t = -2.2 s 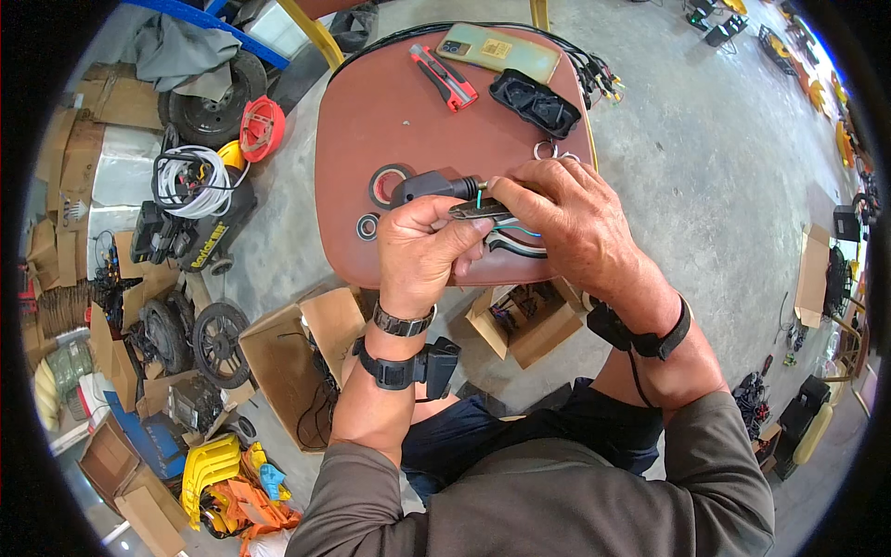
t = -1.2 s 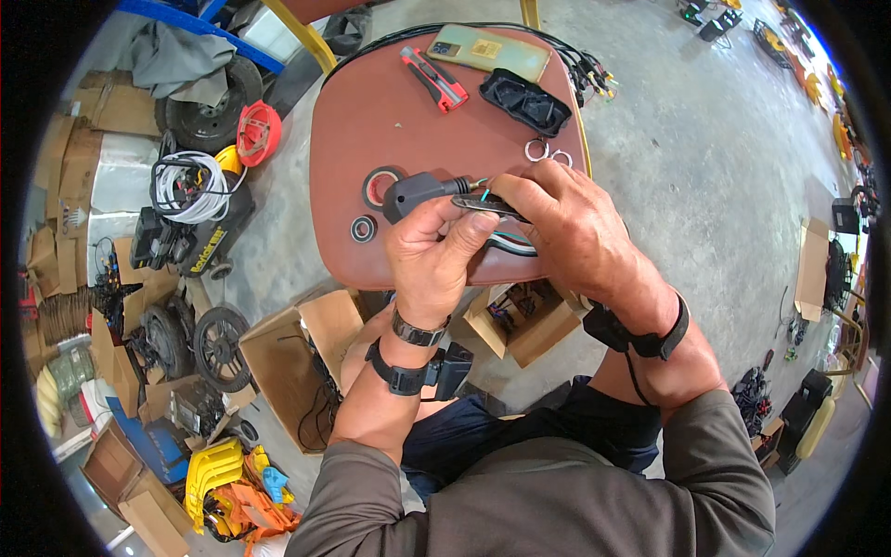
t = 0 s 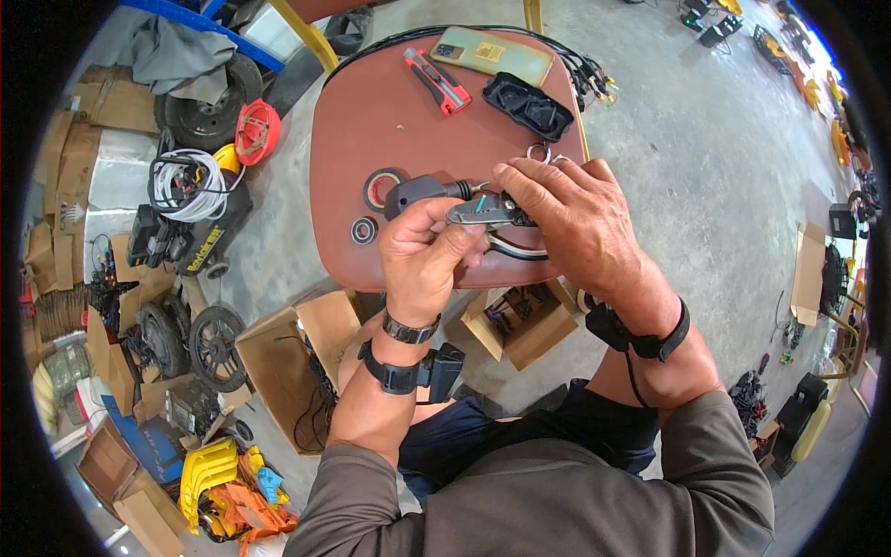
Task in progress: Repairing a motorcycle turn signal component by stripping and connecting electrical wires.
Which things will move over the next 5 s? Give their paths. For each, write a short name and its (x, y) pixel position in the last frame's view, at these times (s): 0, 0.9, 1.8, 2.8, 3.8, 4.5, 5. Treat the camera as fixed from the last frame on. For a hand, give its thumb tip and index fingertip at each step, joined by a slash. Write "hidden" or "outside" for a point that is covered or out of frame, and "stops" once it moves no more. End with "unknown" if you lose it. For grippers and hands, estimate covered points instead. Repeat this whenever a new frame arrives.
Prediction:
yellow-handled wire stripper: (507, 210) (546, 239) (532, 236) (531, 237) (533, 237) (540, 240) (520, 247)
short green wire with blue terminal: (480, 205) (503, 217) (491, 206) (492, 207) (488, 206) (488, 211) (522, 232)
left hand: (472, 221)/(474, 207) (497, 229)/(499, 227) (488, 216)/(487, 223) (486, 217)/(488, 224) (490, 224)/(490, 233) (492, 232)/(497, 235) (512, 253)/(514, 255)
right hand: (530, 228)/(509, 170) (545, 269)/(542, 244) (535, 262)/(521, 224) (532, 262)/(524, 229) (534, 257)/(533, 227) (528, 270)/(525, 234) (518, 270)/(505, 230)

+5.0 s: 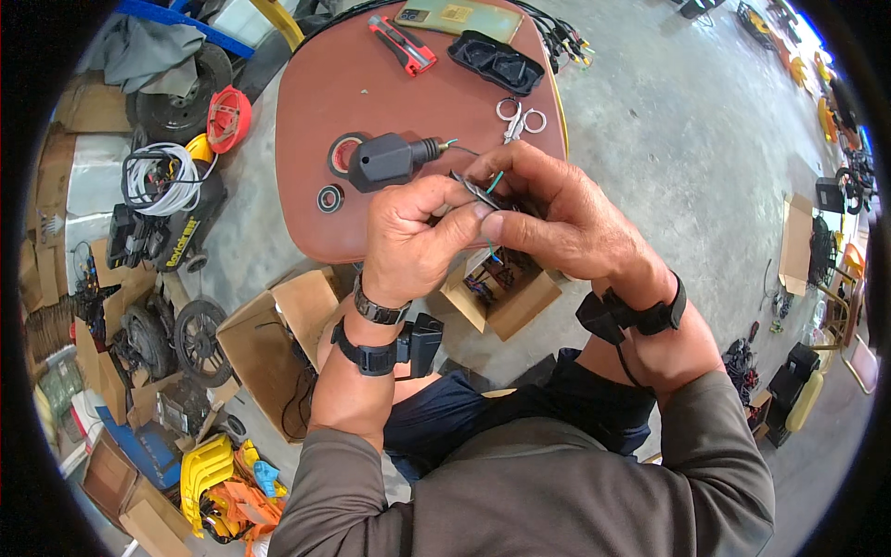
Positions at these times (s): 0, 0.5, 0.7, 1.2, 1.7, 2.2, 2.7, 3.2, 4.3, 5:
yellow-handled wire stripper: (490, 202) (502, 233) (548, 235) (562, 219) (541, 219) (547, 209) (549, 204) (541, 201) (548, 157) (559, 149)
short green wire with blue terminal: (491, 187) (479, 267) (469, 272) (469, 249) (481, 260) (491, 257) (466, 203) (351, 164) (383, 115) (261, 315)
black turn signal with amber lens: (387, 162) (387, 162) (387, 162) (387, 162) (387, 162) (387, 162) (387, 162) (387, 162) (367, 135) (240, 342)
left hand: (482, 209)/(484, 212) (481, 240)/(481, 239) (471, 254)/(466, 252) (463, 212)/(464, 212) (459, 203)/(466, 235) (483, 209)/(486, 238) (474, 210)/(482, 208) (346, 169)/(369, 161) (396, 145)/(371, 107) (203, 330)/(215, 302)
right hand: (488, 226)/(474, 185) (483, 263)/(472, 214) (534, 206)/(527, 184) (508, 214)/(500, 192) (489, 212)/(470, 203) (503, 199)/(495, 193) (517, 145)/(501, 158) (534, 114)/(486, 144) (548, 60)/(505, 87) (559, 62)/(513, 87)

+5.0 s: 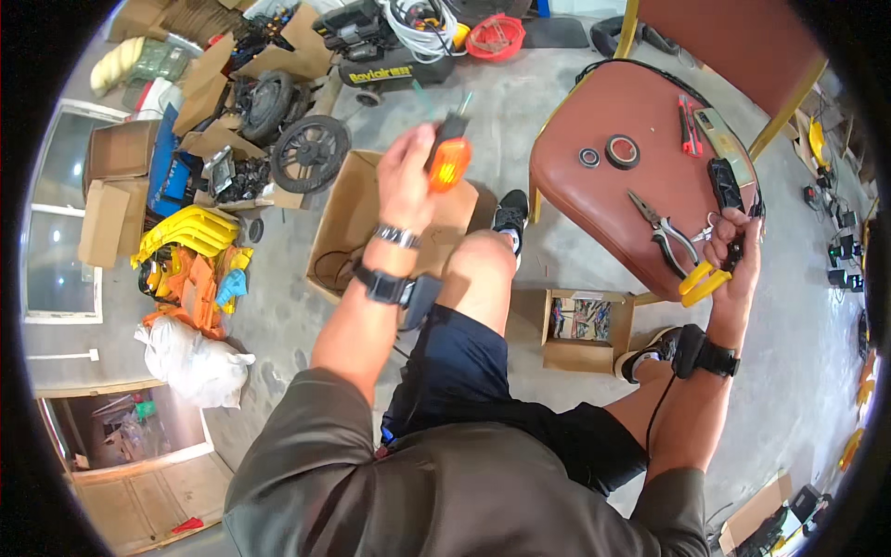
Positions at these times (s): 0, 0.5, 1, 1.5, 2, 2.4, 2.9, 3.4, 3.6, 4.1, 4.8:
yellow-handled wire stripper: (721, 266) (712, 269) (714, 272) (709, 275) (695, 283) (545, 356) (519, 405) (541, 387) (554, 382) (678, 246) (696, 182)
short green wire with blue terminal: (485, 160) (350, 188) (330, 182) hidden hidden hidden hidden hidden hidden hidden hidden
black turn signal with amber lens: (447, 156) (372, 235) (357, 228) hidden hidden hidden hidden hidden hidden hidden hidden
left hand: (424, 119)/(447, 118) (351, 209)/(364, 200) (334, 205)/(350, 203) (395, 228)/(399, 231) (497, 297)/(494, 276) (569, 356)/(582, 331) (548, 389)/(546, 393) (552, 381)/(555, 380) (557, 387)/(568, 374) (524, 361)/(534, 344) (516, 346)/(525, 340)
right hand: (759, 221)/(729, 211) (745, 211)/(718, 206) (750, 212)/(722, 206) (743, 213)/(716, 208) (738, 215)/(706, 212) (612, 265)/(562, 275) (612, 318)/(567, 296) (591, 359)/(582, 339) (575, 369)/(570, 354) (686, 247)/(694, 220) (698, 187)/(715, 158)

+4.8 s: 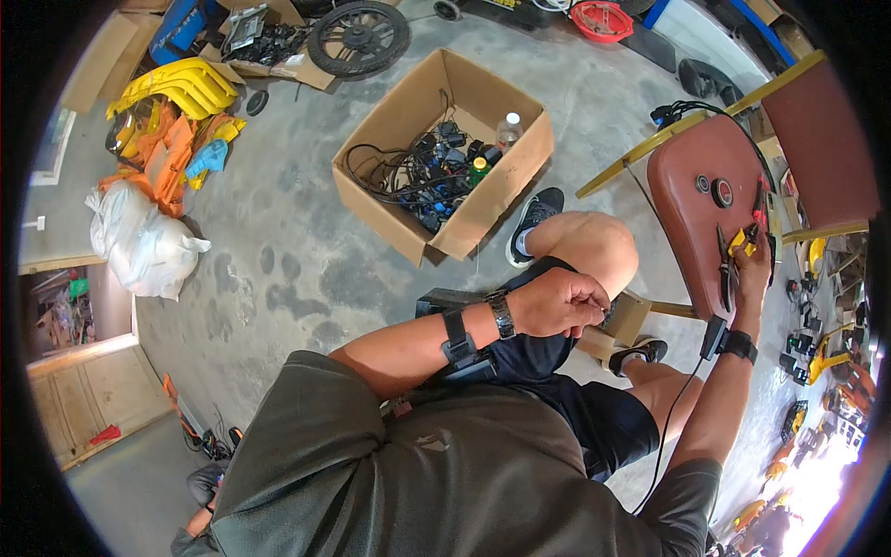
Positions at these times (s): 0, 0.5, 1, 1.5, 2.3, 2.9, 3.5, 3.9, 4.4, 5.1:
black square buzzer with cable: hidden hidden hidden hidden hidden (451, 122) (616, 303) (604, 350) (626, 340) (626, 330)
left hand: (602, 317)/(604, 313) (599, 315)/(602, 312) (598, 314)/(601, 313) (431, 137)/(429, 144) (440, 170)/(447, 165) (448, 132)/(448, 115) (590, 323)/(634, 274) (609, 387)/(648, 355) (618, 372)/(661, 332) (606, 349)/(658, 323)
right hand: (741, 242)/(758, 227) (727, 251)/(742, 237) (715, 244)/(739, 233) (714, 253)/(739, 242) (722, 281)/(744, 261) (710, 256)/(737, 237) (634, 333)/(665, 303) (594, 419)/(594, 408) (638, 429)/(638, 416) (651, 433)/(655, 422)

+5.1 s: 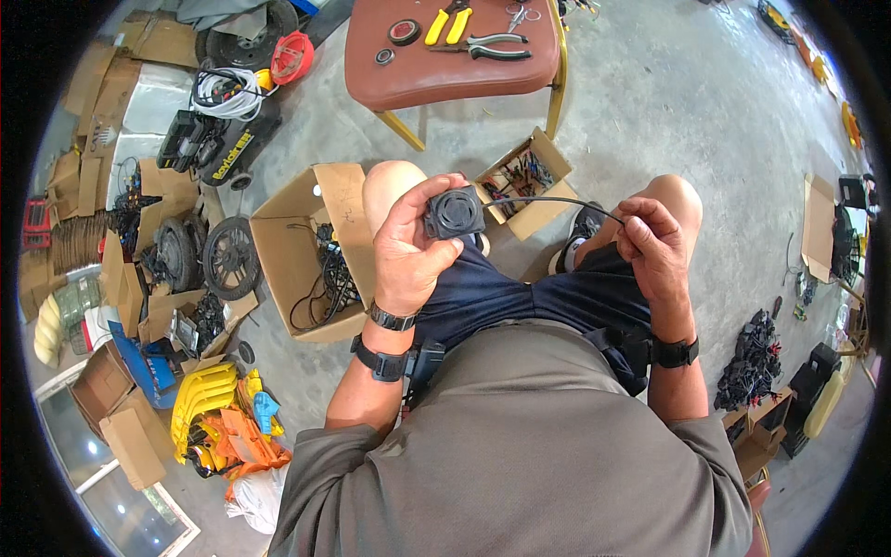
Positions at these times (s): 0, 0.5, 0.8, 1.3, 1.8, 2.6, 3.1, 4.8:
black square buzzer with cable: (454, 213) (446, 214) (460, 213) (467, 221) (478, 229) (479, 230) (505, 245) (501, 250)
left hand: (457, 244)/(449, 181) (442, 245)/(443, 200) (447, 245)/(451, 202) (450, 247)/(456, 209) (473, 254)/(474, 201) (481, 261)/(489, 205) (504, 274)/(515, 215) (499, 254)/(506, 215)
right hand: (631, 218)/(624, 205) (632, 232)/(622, 204) (625, 243)/(620, 207) (617, 238)/(610, 213) (625, 221)/(620, 218) (615, 209)/(605, 205) (535, 251)/(525, 231) (520, 268)/(516, 245)

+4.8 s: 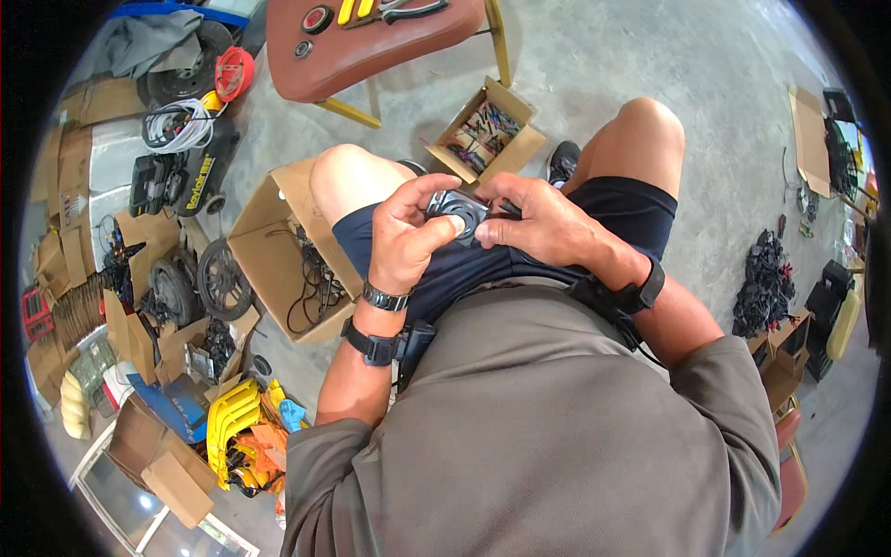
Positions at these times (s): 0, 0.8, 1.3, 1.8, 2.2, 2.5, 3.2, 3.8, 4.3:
black square buzzer with cable: (457, 216) (460, 203) (448, 192) (423, 183) (435, 183) (438, 182) (440, 180) (441, 181) (426, 176)
left hand: (454, 221)/(454, 178) (460, 224)/(447, 170) (454, 225)/(430, 156) (411, 193)/(410, 170) (401, 177)/(419, 168) (399, 170)/(427, 170) (403, 171)/(430, 158) (408, 174)/(427, 160) (427, 190)/(418, 153)
right hand: (481, 231)/(473, 206) (499, 214)/(487, 189) (496, 189)/(464, 154) (472, 159)/(450, 143) (478, 162)/(462, 152) (475, 154)/(464, 153) (470, 150)/(465, 155) (472, 181)/(462, 165) (466, 130)/(461, 151)

